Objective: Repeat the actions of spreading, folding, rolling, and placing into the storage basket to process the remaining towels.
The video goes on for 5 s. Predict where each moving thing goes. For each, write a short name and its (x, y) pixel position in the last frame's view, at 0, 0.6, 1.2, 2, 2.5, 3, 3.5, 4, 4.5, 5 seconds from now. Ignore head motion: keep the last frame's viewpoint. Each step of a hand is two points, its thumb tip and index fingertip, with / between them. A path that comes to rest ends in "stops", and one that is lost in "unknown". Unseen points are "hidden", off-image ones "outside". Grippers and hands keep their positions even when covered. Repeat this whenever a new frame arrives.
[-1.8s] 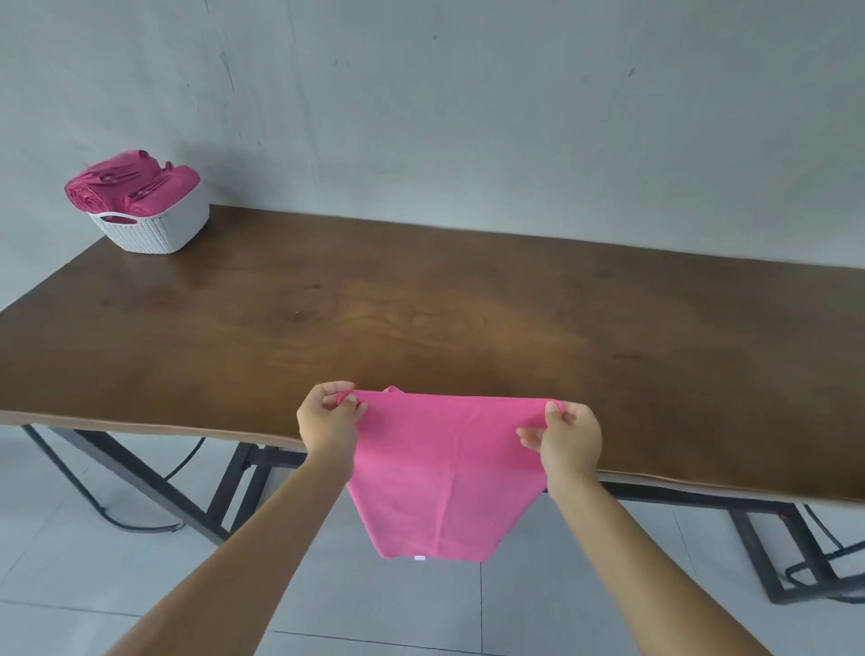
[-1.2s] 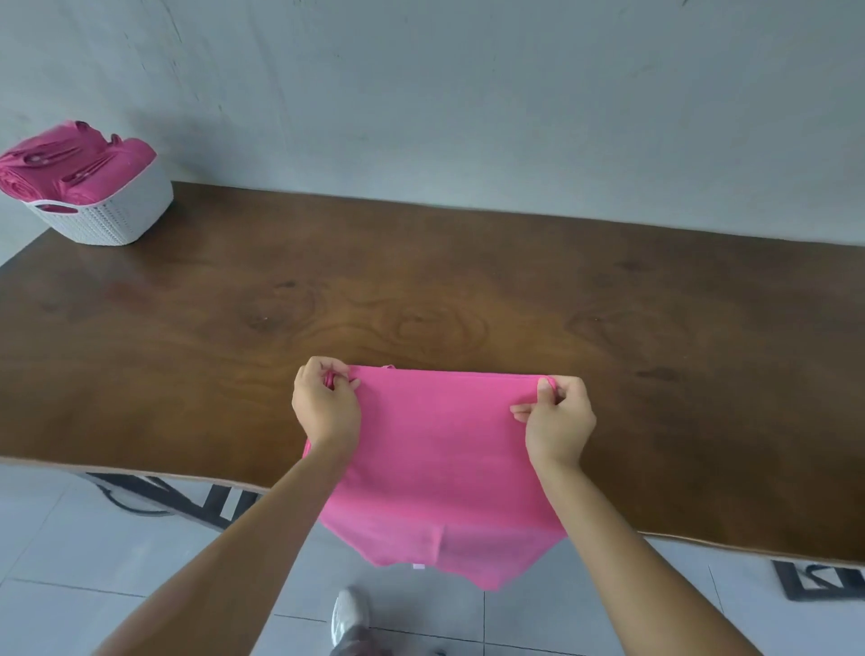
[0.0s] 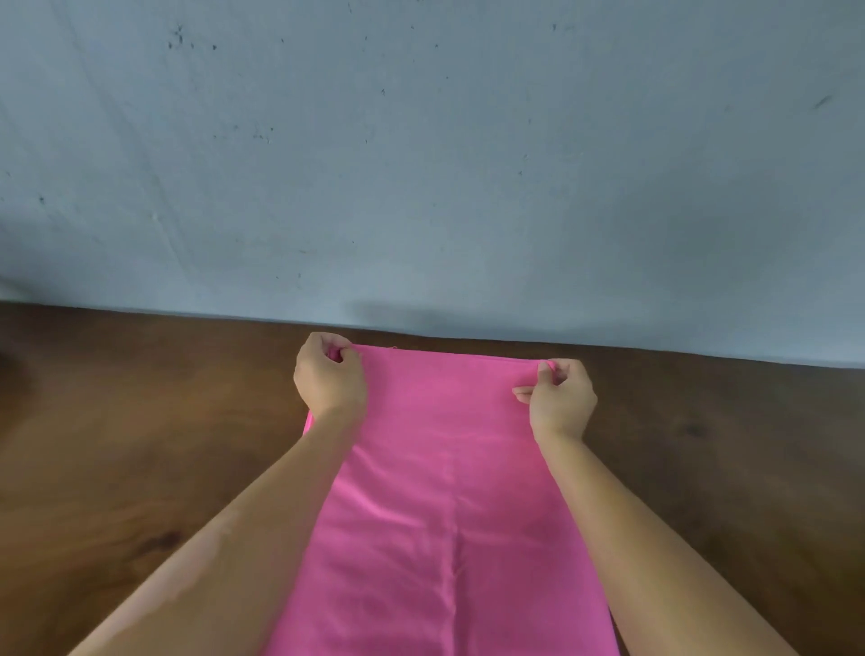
pink towel: (450, 527) (450, 486) (447, 534) outside outside outside outside outside outside outside
left hand: (341, 359)/(350, 348) (377, 321)/(372, 318) (416, 342)/(414, 344) (589, 602)/(604, 584) (593, 595)/(588, 582) (554, 585)/(553, 587) (507, 578)/(494, 575) (406, 572)/(378, 559) (232, 601)/(250, 562) outside
right hand: (552, 367)/(545, 369) (537, 341)/(546, 329) (561, 466)/(558, 454) outside outside outside outside unknown

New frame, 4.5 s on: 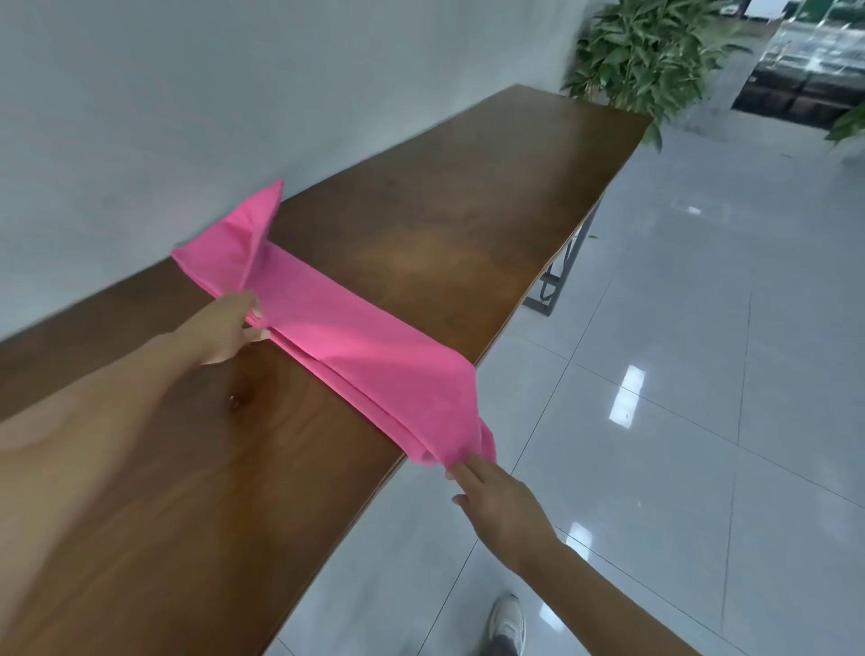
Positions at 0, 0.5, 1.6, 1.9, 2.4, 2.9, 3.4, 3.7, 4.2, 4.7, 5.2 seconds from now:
pink towel: (345, 338) (367, 346) (384, 354) (390, 348) (378, 345) (331, 336) (308, 332) (301, 335) (297, 339) (296, 324) (297, 294)
left hand: (263, 338)/(255, 323) (359, 349)/(346, 328) (427, 365)/(407, 340) (427, 366)/(404, 341) (382, 296)/(358, 294) (316, 252)/(291, 255) (223, 242)/(227, 255) (204, 247)/(192, 255) (188, 249)/(175, 271) (188, 250)/(185, 244) (231, 211)/(226, 208)
right hand: (462, 514)/(455, 487) (503, 443)/(500, 446) (496, 441)/(492, 453) (512, 424)/(511, 437) (489, 303)/(485, 312) (420, 256)/(417, 264) (360, 234)/(357, 241) (341, 225)/(338, 233) (337, 230)/(334, 237) (348, 227)/(344, 234) (361, 219)/(356, 224)

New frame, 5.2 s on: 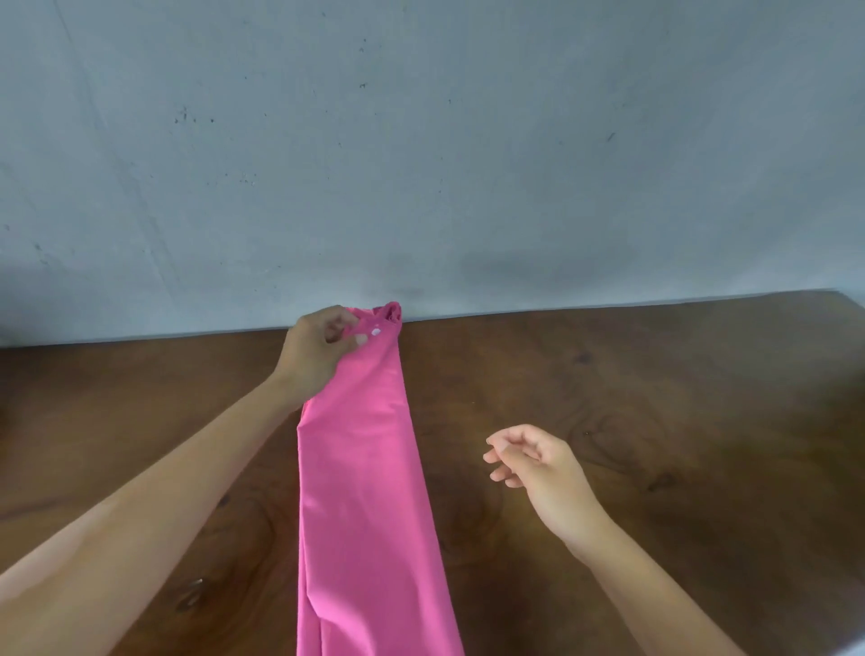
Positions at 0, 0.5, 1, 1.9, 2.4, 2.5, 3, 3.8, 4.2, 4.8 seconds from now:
pink towel: (368, 480) (385, 566) outside outside outside hidden hidden hidden hidden hidden
left hand: (367, 341)/(363, 337) (390, 431)/(401, 422) (477, 561)/(487, 553) outside outside unknown
right hand: (500, 442)/(490, 446) (481, 459)/(471, 408) (552, 565)/(544, 516) outside outside unknown

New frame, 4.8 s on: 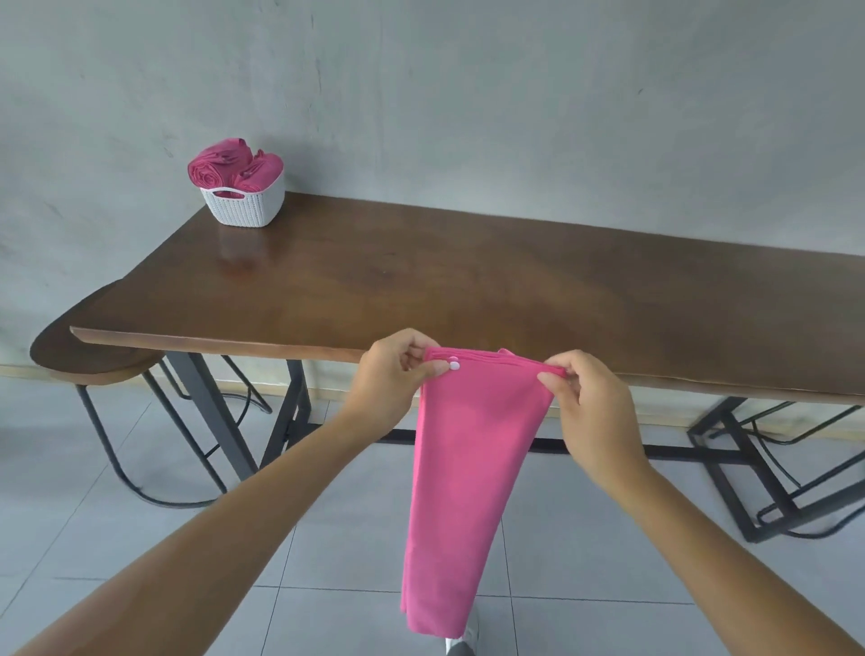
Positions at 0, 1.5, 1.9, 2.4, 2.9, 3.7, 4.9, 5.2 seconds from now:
pink towel: (462, 487) (514, 368) (501, 333) (489, 287) (487, 270) (482, 281) (510, 292) (515, 287)
left hand: (455, 364)/(441, 358) (476, 301)/(478, 302) (470, 261)/(470, 260) (464, 222)/(458, 217) (473, 205)/(474, 198) (506, 228)/(508, 227) (521, 260)/(524, 245) (523, 253)/(515, 239)
right hand: (547, 371)/(545, 376) (544, 305)/(539, 299) (528, 264)/(526, 257) (512, 227)/(510, 220) (507, 212)/(508, 206) (513, 261)/(521, 255) (571, 316)/(576, 324) (597, 304)/(608, 317)

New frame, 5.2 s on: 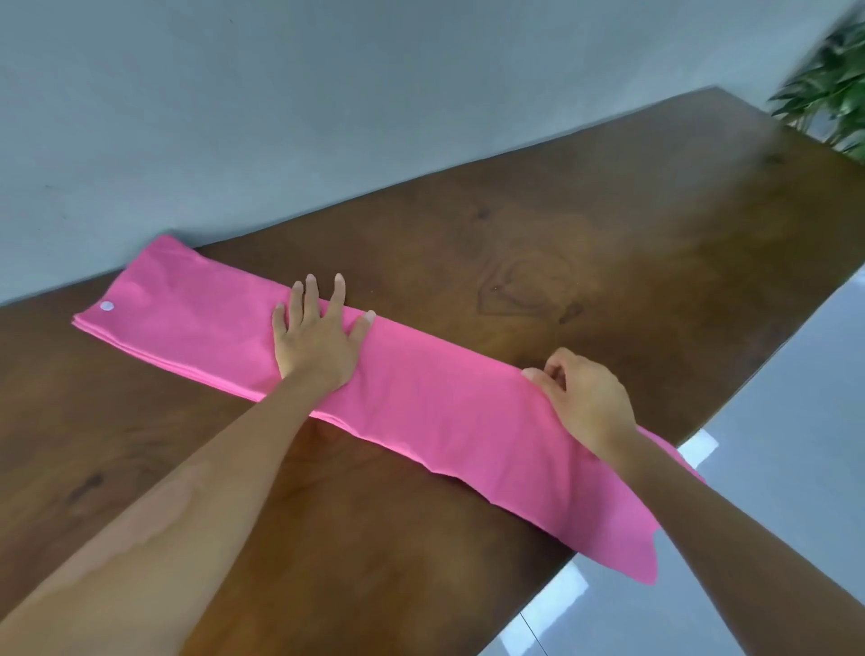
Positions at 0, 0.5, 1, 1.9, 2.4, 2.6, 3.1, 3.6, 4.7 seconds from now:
pink towel: (385, 385) (390, 370) (402, 358) (408, 352) (402, 342) (413, 342) (405, 347) (408, 348) (394, 349)
left hand: (366, 310)/(336, 276) (359, 303)/(318, 277) (446, 317)/(415, 278) (536, 360)/(514, 353) (481, 328)/(517, 316) (471, 284)/(509, 270) (536, 362)/(523, 351) (542, 367)/(525, 358) (452, 331)/(422, 295)
right hand: (528, 370)/(550, 384) (563, 329)/(592, 346) (552, 263)/(565, 275) (609, 348)/(599, 337) (668, 292)/(632, 289) (675, 243)/(637, 234) (634, 339)/(631, 329) (647, 343)/(641, 345) (488, 300)/(476, 287)

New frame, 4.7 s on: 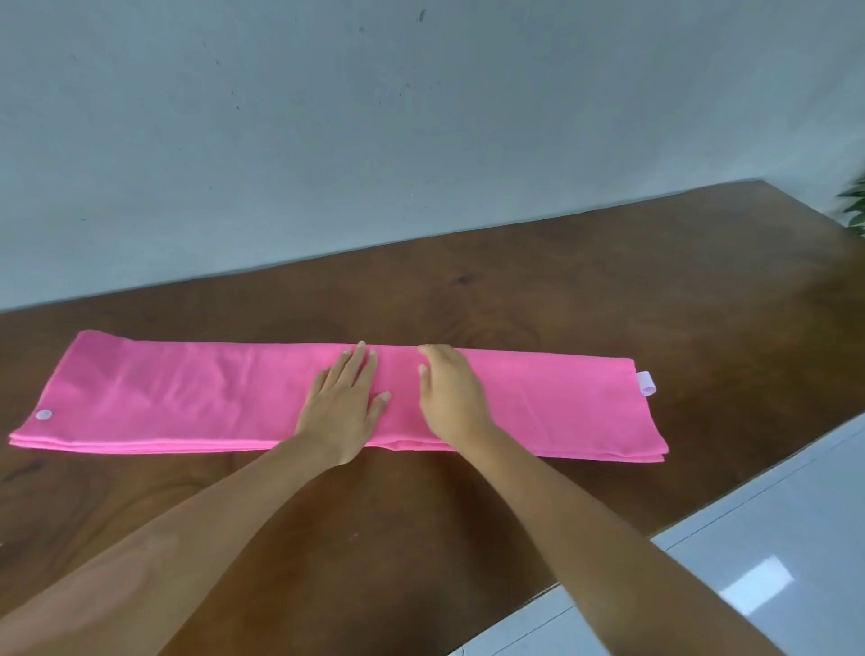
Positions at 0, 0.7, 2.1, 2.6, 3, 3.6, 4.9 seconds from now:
pink towel: (345, 396) (344, 395) (370, 399) stops
left hand: (386, 387)/(371, 348) (258, 371)/(245, 334) (339, 372)/(331, 342) (355, 383)/(339, 348) (356, 385)/(331, 354) (509, 494)/(454, 463) (690, 418)/(652, 408)
right hand: (426, 363)/(422, 348) (357, 385)/(359, 348) (359, 387)/(369, 346) (501, 394)/(498, 354) (594, 399)/(590, 355) (591, 402)/(590, 361) (664, 344)/(633, 340)

